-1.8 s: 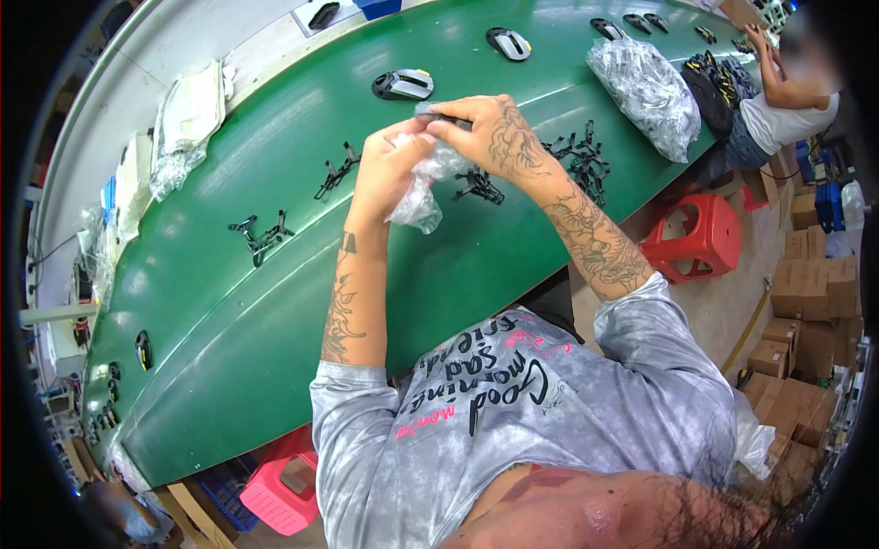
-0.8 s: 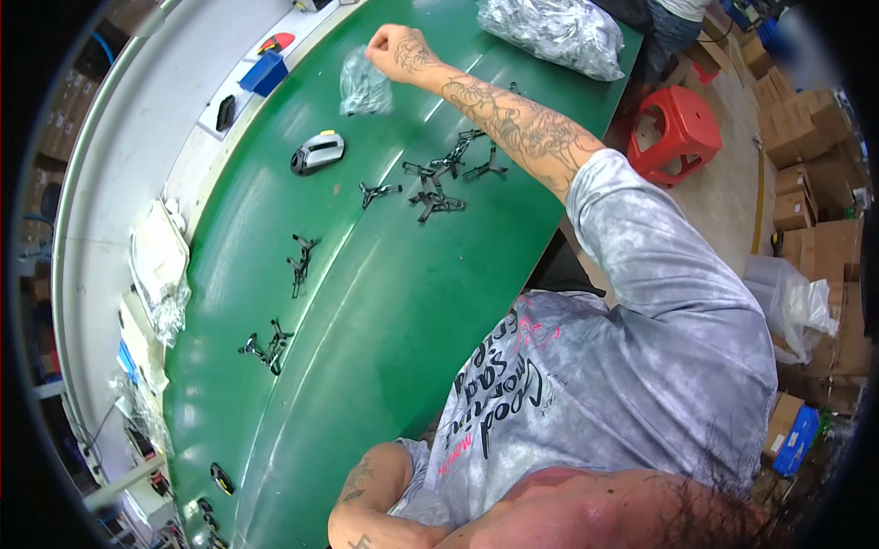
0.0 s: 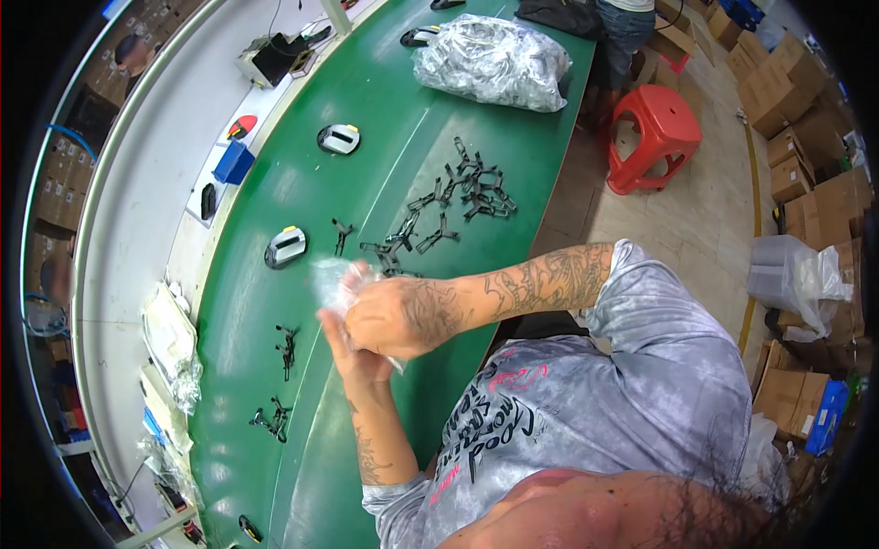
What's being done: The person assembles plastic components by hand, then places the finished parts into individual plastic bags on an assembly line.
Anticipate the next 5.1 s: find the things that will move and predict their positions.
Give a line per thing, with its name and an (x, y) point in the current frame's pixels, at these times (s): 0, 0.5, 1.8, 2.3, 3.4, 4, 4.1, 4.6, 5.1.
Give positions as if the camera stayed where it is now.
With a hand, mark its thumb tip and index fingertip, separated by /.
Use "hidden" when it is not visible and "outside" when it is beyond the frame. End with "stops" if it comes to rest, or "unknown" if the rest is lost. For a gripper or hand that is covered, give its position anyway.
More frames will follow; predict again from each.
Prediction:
wad of empty clear plastic bags: (368, 323) (378, 358) (384, 343) (382, 344) (372, 352) (363, 362) (357, 356) (343, 365) (355, 335)
small clear plastic bag: hidden hidden (349, 265) (348, 270) (315, 293) (302, 315) (293, 304) (288, 248) (320, 296)
black Y-shaped plastic frame: hidden hidden (374, 238) (377, 242) (344, 264) (330, 281) (324, 265) (314, 248) (314, 248)
left hand: (315, 312)/(341, 280) (358, 335)/(361, 335) (356, 296)/(373, 289) (351, 307)/(355, 308) (331, 314)/(337, 304) (321, 321)/(343, 313) (310, 321)/(332, 316) (291, 342)/(310, 337) (294, 320)/(310, 304)
right hand: (363, 337)/(360, 330) (473, 25)/(478, 26) (344, 237)/(355, 244) (353, 286)/(368, 285) (314, 284)/(332, 277) (309, 302)/(319, 304) (302, 280)/(311, 283) (273, 220)/(282, 211) (344, 327)/(343, 321)

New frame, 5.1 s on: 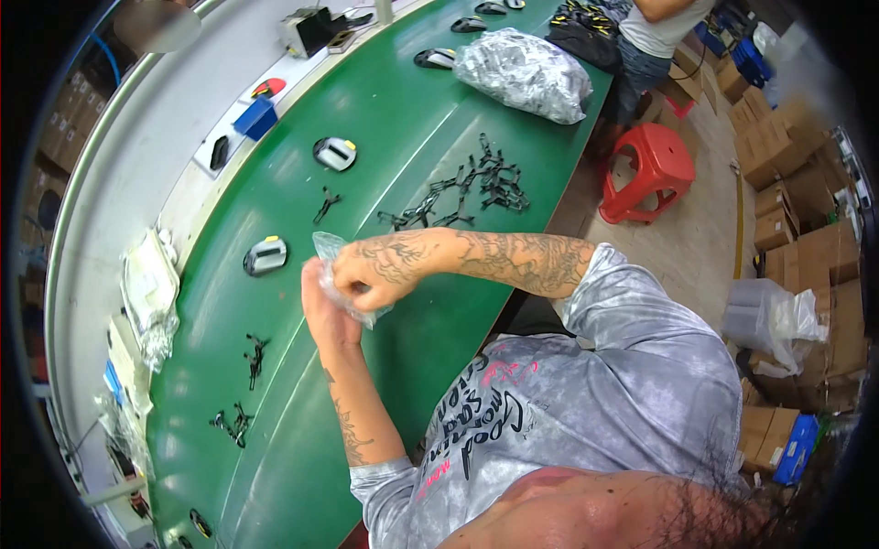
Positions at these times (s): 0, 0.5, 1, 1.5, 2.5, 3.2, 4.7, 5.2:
wad of empty clear plastic bags: (357, 305) (363, 323) (373, 307) (419, 280) (342, 331) (323, 353) hidden hidden
small clear plastic bag: hidden hidden hidden (419, 181) (359, 253) (309, 165) hidden hidden
black Y-shaped plastic frame: hidden hidden hidden (423, 183) (393, 220) (349, 208) stops
left hand: (298, 277)/(315, 266) (345, 301)/(340, 288) (351, 280)/(351, 275) (395, 217)/(414, 214) (337, 306)/(306, 285) (300, 343)/(278, 323) (532, 531)/(532, 537) outside
right hand: (352, 289)/(352, 284) (518, 46)/(523, 45) (509, 41)/(514, 38) (429, 153)/(423, 161) (372, 215)/(381, 219) (309, 177)/(318, 170) (381, 375)/(371, 377) (414, 313)/(399, 314)

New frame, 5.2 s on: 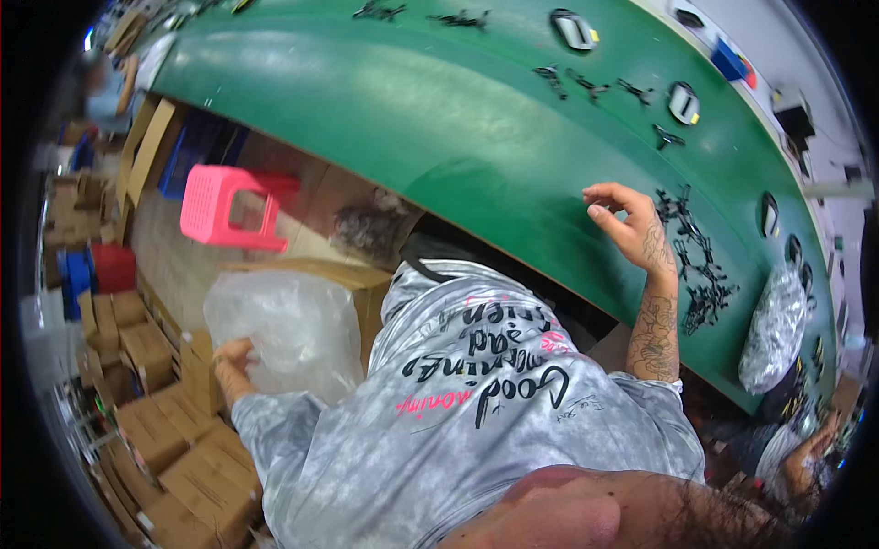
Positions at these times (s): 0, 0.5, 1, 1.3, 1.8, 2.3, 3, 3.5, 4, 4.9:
black and silver mouse shell: (574, 30) (574, 30) (574, 30) (574, 30) (574, 30) (574, 30) (533, 14) (530, 44) (552, 172) (610, 212)
tangled black plastic frames: (378, 11) (378, 11) (489, 43) (575, 82) (652, 131) (697, 230) hidden hidden hidden hidden
black Y-shaped plastic frame: (551, 78) (551, 78) (551, 78) (588, 96) hidden hidden hidden hidden hidden hidden
black Y-shaped plastic frame: hidden hidden hidden hidden hidden hidden hidden hidden (622, 211) (658, 236)
left hand: (245, 341)/(245, 343) (386, 32)/outside (495, 24)/(491, 14) (580, 101)/(586, 64) (639, 132)/(661, 123) (692, 228)/(711, 221) (564, 24)/outside (544, 37)/(542, 22) (546, 161)/(550, 133) (604, 200)/(618, 189)
right hand: (597, 210)/(592, 193) (600, 191)/(636, 145) (590, 106)/(640, 81) (598, 103)/(627, 95) (660, 164)/(662, 152) (702, 246)/(705, 236) (643, 131)/(669, 137) (682, 208)/(690, 209) (622, 232)/(623, 238) (645, 236)/(656, 228)

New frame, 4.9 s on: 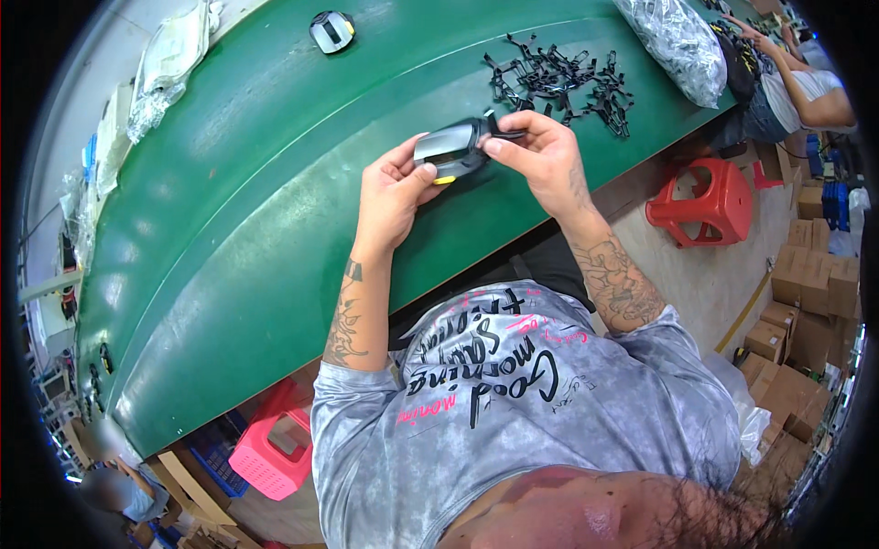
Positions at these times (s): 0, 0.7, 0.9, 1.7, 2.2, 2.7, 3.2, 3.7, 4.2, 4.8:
black and silver mouse shell: (450, 151) (442, 140) (443, 141) (416, 165) (209, 125) stops
black and silver mouse shell: (331, 32) (331, 32) (331, 32) (331, 32) (294, 50) (443, 156) (440, 148) (444, 146) (429, 145) hidden
black Y-shaped plastic frame: (497, 129) (465, 133) (467, 128) hidden hidden hidden hidden hidden hidden hidden
black Y-shaped plastic frame: hidden hidden hidden hidden hidden (471, 80) (462, 130) (465, 130) hidden hidden
left hand: (429, 164)/(428, 137) (426, 158)/(421, 133) (424, 158)/(417, 132) (415, 191)/(383, 144) (317, 41)/(274, 63) (428, 171)/(409, 133) (431, 173)/(421, 141) (423, 168)/(415, 144) (408, 164)/(403, 138) (362, 45)/(310, 30)
right hand: (488, 147)/(487, 125) (452, 148)/(478, 117) (447, 152)/(467, 103) (440, 161)/(454, 117) (549, 127)/(548, 120) (463, 60)/(480, 56) (456, 145)/(459, 117) (446, 157)/(466, 106) (441, 144)/(445, 102) (565, 180)/(585, 153)

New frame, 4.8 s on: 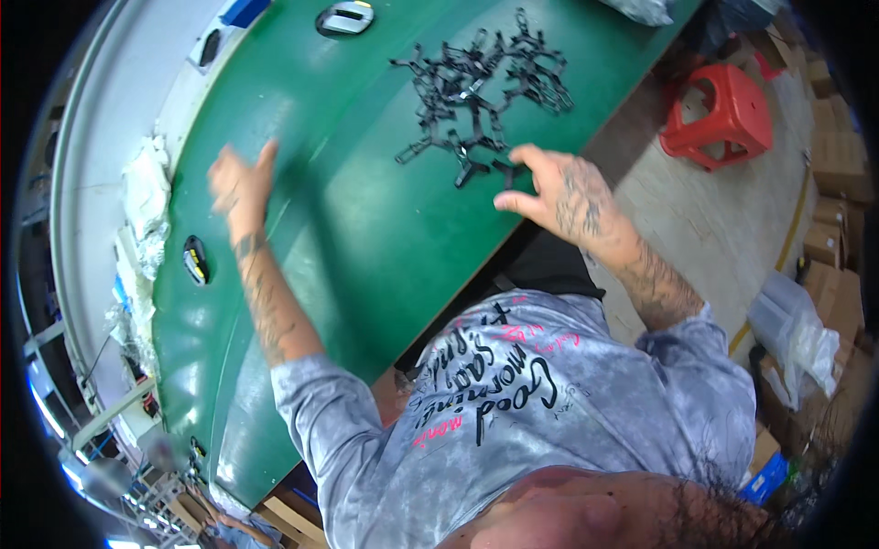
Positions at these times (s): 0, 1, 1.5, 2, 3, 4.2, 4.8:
black and silver mouse shell: (345, 19) (378, 213) (382, 200) (376, 197) (360, 206) (234, 182) (234, 182)
black and silver mouse shell: hidden hidden hidden hidden hidden outside (352, 159)
black Y-shaped plastic frame: (505, 170) (412, 182) (396, 178) (392, 177) hidden hidden hidden
black Y-shaped plastic frame: hidden hidden hidden hidden hidden (390, 234) (416, 202)
left hand: (277, 140)/(231, 145) (395, 230)/(361, 187) (381, 221)/(368, 187) (366, 217)/(355, 192) (377, 230)/(335, 202) outside (323, 177)/(335, 170)
right hand: (509, 200)/(523, 158) (428, 199)/(424, 188) (393, 196)/(404, 185) (376, 213)/(384, 148) (399, 188)/(400, 141) (401, 233)/(403, 219) (407, 222)/(412, 207)

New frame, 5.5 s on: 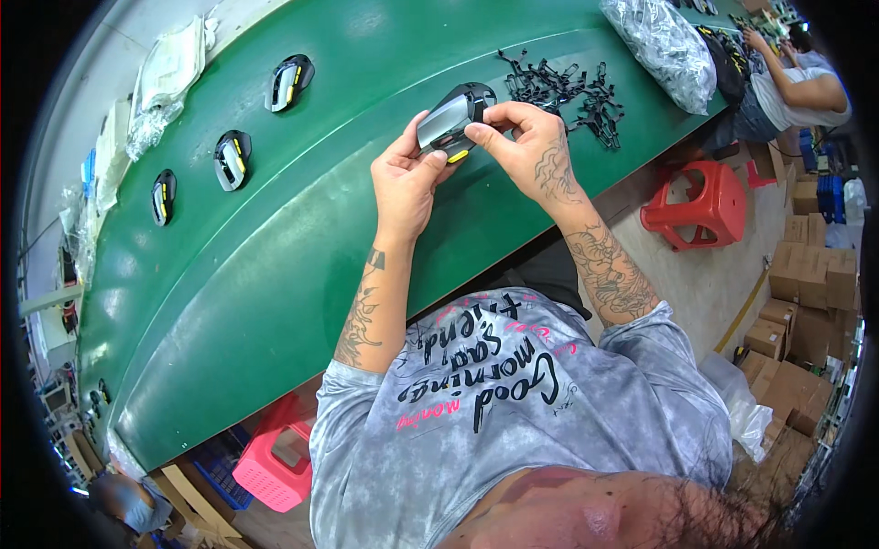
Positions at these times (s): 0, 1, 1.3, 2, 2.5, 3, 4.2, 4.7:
black and silver mouse shell: (455, 121) (454, 125) (454, 122) (391, 130) (330, 75) stops
small clear plastic bag: hidden hidden hidden hidden hidden hidden outside (487, 66)
left hand: (442, 146)/(432, 113) (421, 135)/(430, 115) (447, 149)/(422, 111) (412, 146)/(369, 127) (436, 107)/(418, 78) (444, 155)/(444, 137) (538, 83)/(539, 71) (477, 67)/(480, 67)
right hand: (473, 128)/(485, 120) (472, 127)/(477, 85) (471, 103)/(472, 95) (631, 147)/(620, 142) (631, 147)/(628, 143) (656, 22)/(664, 24) (698, 1)/outside (535, 48)/(525, 43)

